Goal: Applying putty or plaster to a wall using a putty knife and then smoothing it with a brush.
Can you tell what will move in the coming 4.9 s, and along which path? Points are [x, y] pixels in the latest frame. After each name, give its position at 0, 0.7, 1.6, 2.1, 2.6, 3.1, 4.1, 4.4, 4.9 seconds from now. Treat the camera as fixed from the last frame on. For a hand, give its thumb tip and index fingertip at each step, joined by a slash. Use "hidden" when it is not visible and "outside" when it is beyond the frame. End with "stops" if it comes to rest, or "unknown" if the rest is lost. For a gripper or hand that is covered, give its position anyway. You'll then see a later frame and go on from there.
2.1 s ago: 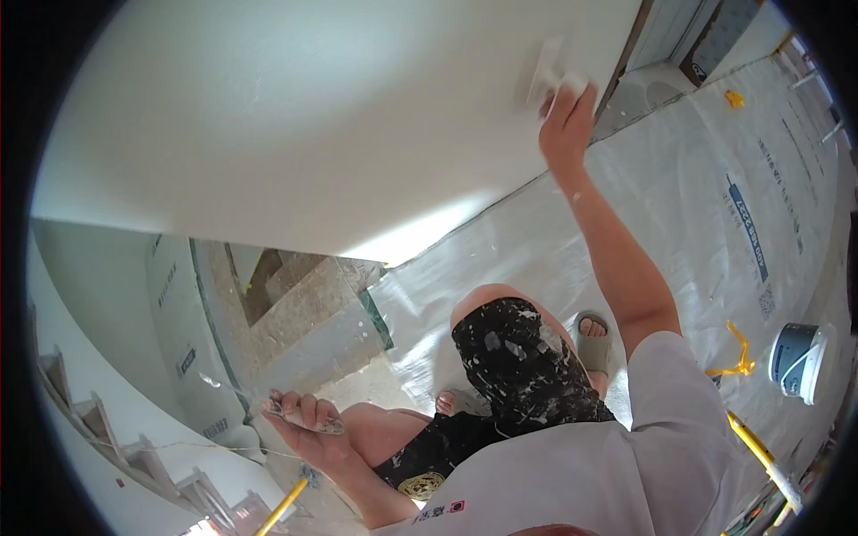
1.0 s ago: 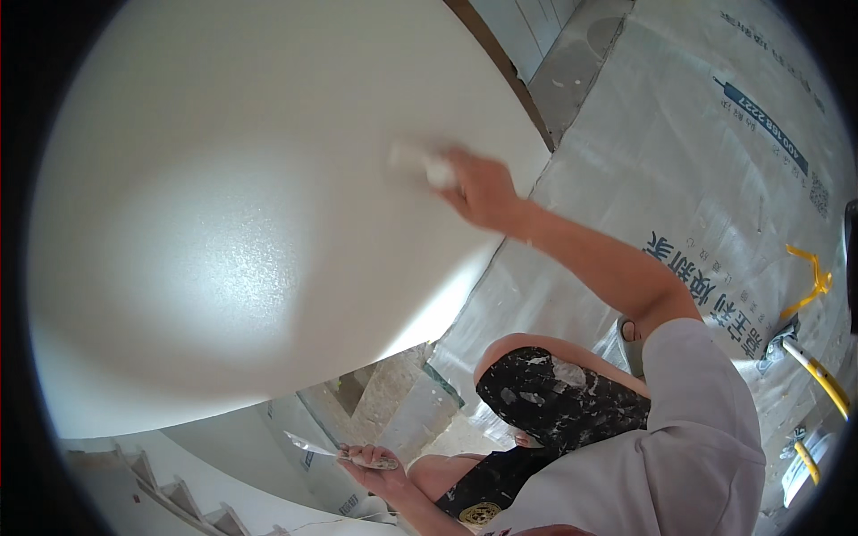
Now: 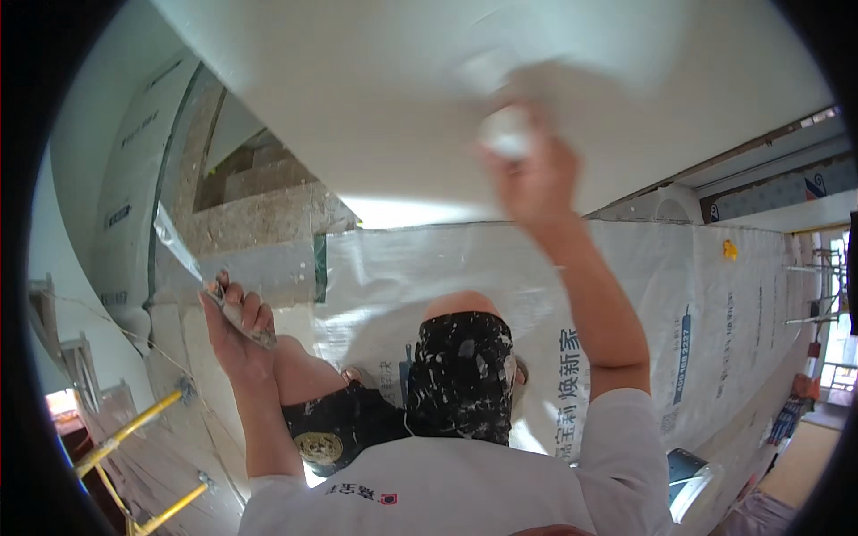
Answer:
white plastic finishing trowel: [499, 107] [517, 189] [597, 62] [698, 132] [669, 153] [723, 133] hidden [372, 85] hidden
wide metal putty knife: [185, 257] [162, 312] [165, 303] [211, 286] [242, 262] [278, 251] [224, 258] [198, 263] [188, 269]
left hand: [201, 298]/[221, 275] [183, 350]/[202, 328] [187, 336]/[206, 323] [224, 316]/[248, 303] [249, 300]/[277, 291] [279, 289]/[306, 280] [224, 296]/[246, 291] [201, 300]/[221, 295] [193, 300]/[211, 297]
right hand: [491, 149]/[509, 117] [516, 213]/[522, 187] [564, 83]/[579, 69] [692, 126]/[689, 138] [665, 156]/[673, 163] [714, 130]/[720, 138] unknown

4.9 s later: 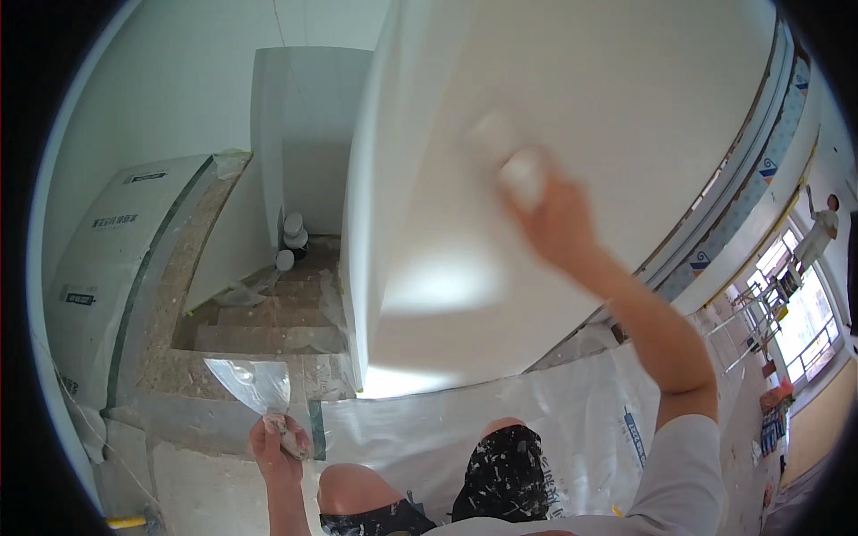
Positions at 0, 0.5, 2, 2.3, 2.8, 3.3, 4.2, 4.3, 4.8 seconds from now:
white plastic finishing trowel: [509, 161] [567, 83] [488, 141] [500, 150] [522, 171] [463, 126] [419, 193] [451, 128] [415, 293]
wide metal putty knife: [261, 391] [284, 392] [337, 373] [332, 374] [350, 370] [355, 368] [344, 378] [344, 381] [326, 384]
left hand: [267, 420]/[284, 421] [285, 420]/[301, 423] [334, 414]/[343, 411] [331, 413]/[341, 411] [343, 411]/[352, 411] [348, 410]/[357, 410] [343, 418]/[353, 419] [344, 419]/[355, 421] [328, 426]/[340, 428]
right hand: [487, 189]/[503, 158] [547, 92]/[558, 98] [499, 153]/[505, 148] [515, 170]/[520, 162] [523, 198]/[523, 186] [472, 159]/[489, 142] [429, 217]/[442, 179] [460, 151]/[476, 116] [422, 320]/[425, 293]

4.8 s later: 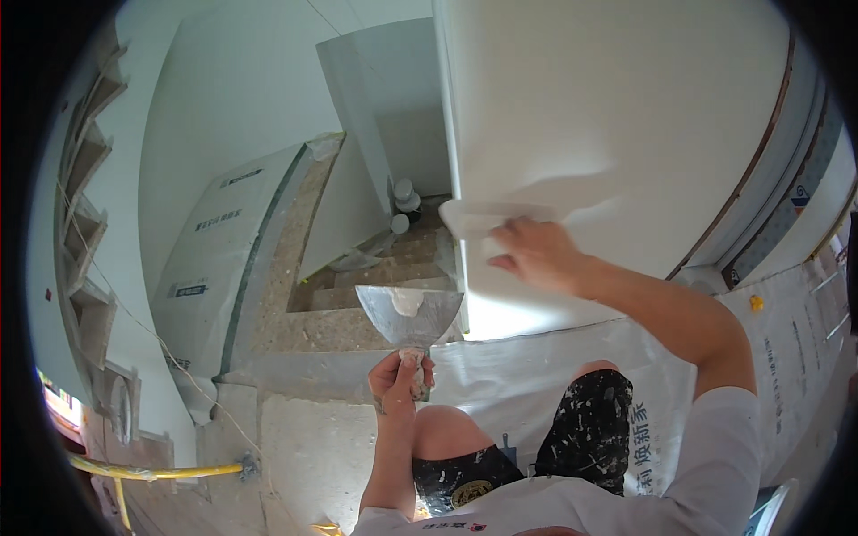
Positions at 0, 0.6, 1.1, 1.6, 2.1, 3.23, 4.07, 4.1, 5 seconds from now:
white plastic finishing trowel: [489, 225] [688, 177] [693, 217] [687, 228] [746, 148] [588, 72] outside outside [673, 55]
wide metal putty knife: [409, 319] [401, 321] [449, 303] [465, 313] [495, 315] [476, 323] [462, 299] [460, 298] [475, 90]
left hand: [408, 358]/[421, 361] [401, 357]/[414, 354] [448, 343]/[457, 335] [461, 350]/[473, 345] [483, 345]/[494, 347] [465, 355]/[480, 361] [444, 335]/[462, 345] [444, 336]/[462, 344] [437, 108]/[488, 154]
right hand: [499, 251]/[499, 224] [682, 191]/[683, 184] [685, 222]/[687, 224] [687, 233]/[695, 235] [745, 145]/[749, 154] [606, 83]/[624, 81] outside [470, 12]/outside [685, 58]/[703, 64]

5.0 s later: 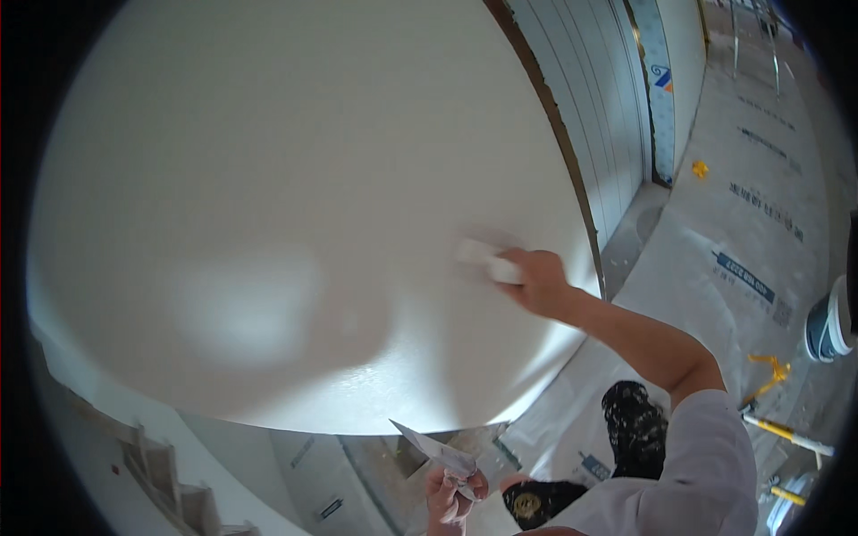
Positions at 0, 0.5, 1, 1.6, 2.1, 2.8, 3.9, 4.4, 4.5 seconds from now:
white plastic finishing trowel: [491, 261] [420, 203] [436, 69] [489, 143] [382, 174] [157, 59] hidden hidden hidden
wide metal putty knife: [440, 453] [318, 473] [214, 462] [224, 521] outside outside [234, 517] [272, 514] [268, 496]
left hand: [443, 481]/[463, 476] [319, 512]/[351, 522] [211, 520]/outside outside outside outside outside outside outside
right hand: [500, 254]/[515, 226] [437, 211]/[445, 167] [424, 73]/[454, 58] [504, 125]/[501, 159] [388, 162]/[407, 180] [145, 55]/[171, 55] unknown

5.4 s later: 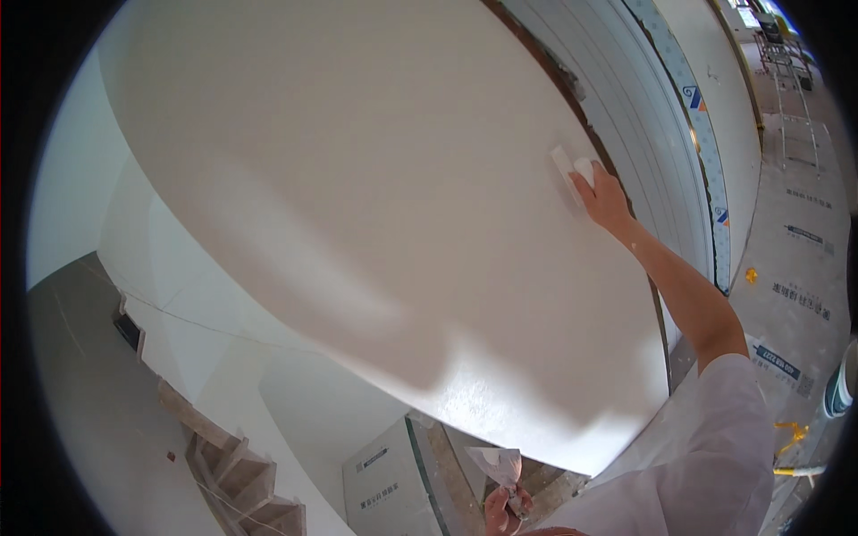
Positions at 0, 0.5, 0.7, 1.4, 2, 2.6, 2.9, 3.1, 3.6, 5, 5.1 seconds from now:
white plastic finishing trowel: [572, 176] [644, 345] [689, 421] [704, 479] [684, 524] outside outside outside [682, 489] [612, 468] [606, 472]
wide metal putty knife: [499, 468] [567, 401] [613, 388] [716, 427] [709, 496] [689, 524] [680, 535] [687, 524] [693, 454] [593, 457] [587, 463]
black-handled paintbrush: hidden hidden hidden hidden hidden hidden hidden hidden hidden [596, 142] [594, 166]
left hand: [501, 487]/[511, 486] [585, 429]/[590, 430] [618, 424]/[624, 423] [700, 457]/[705, 451] [684, 518]/[691, 512] outside outside outside [672, 488]/[674, 485] [604, 475]/[603, 476] [598, 479]/[597, 481]
right hand: [566, 181]/[578, 175] [639, 362]/[650, 355] [678, 421]/[691, 421] [661, 521]/[678, 515] unknown

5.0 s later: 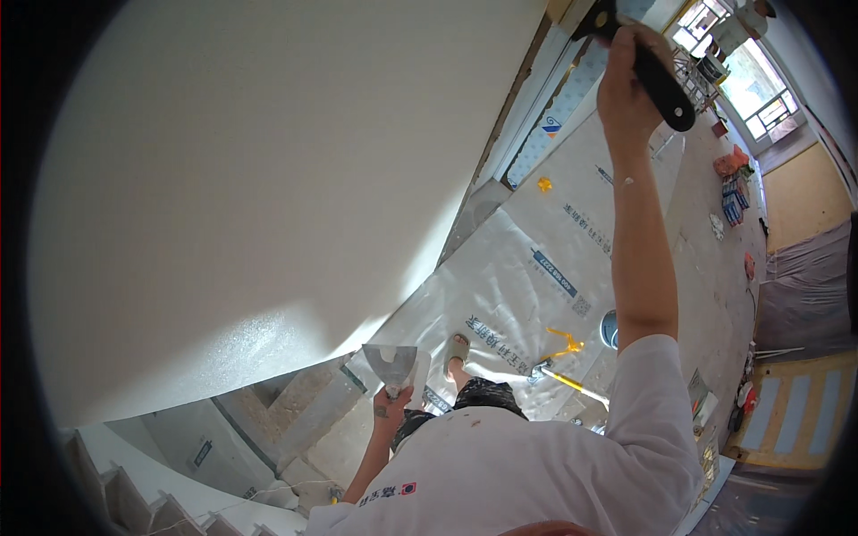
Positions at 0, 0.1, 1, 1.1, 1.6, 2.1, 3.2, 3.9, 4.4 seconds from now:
white plastic finishing trowel: [417, 379] [411, 382] [405, 397] [401, 398] [424, 391] [427, 367] [415, 361] stops
wide metal putty knife: [391, 366] [385, 372] [379, 383] [377, 389] [400, 384] [406, 363] [393, 360] [392, 367] [397, 373]
black-handled paintbrush: [617, 38] [576, 50] [526, 123] [510, 145] [469, 242] [475, 219] [469, 248] [451, 295] [447, 286]
left hand: [411, 388]/[407, 387] [405, 393]/[401, 392] [399, 406]/[395, 408] [396, 407]/[393, 408] [418, 400]/[415, 402] [420, 377]/[419, 376] [412, 371]/[412, 364] stops
right hand: [615, 37]/[617, 30] [576, 57]/[583, 44] [530, 135]/[535, 125] [510, 155]/[513, 146] [472, 252]/[472, 245] [477, 223]/[477, 218] [469, 251]/[472, 248] [451, 302]/[451, 298] [446, 295]/[445, 292]

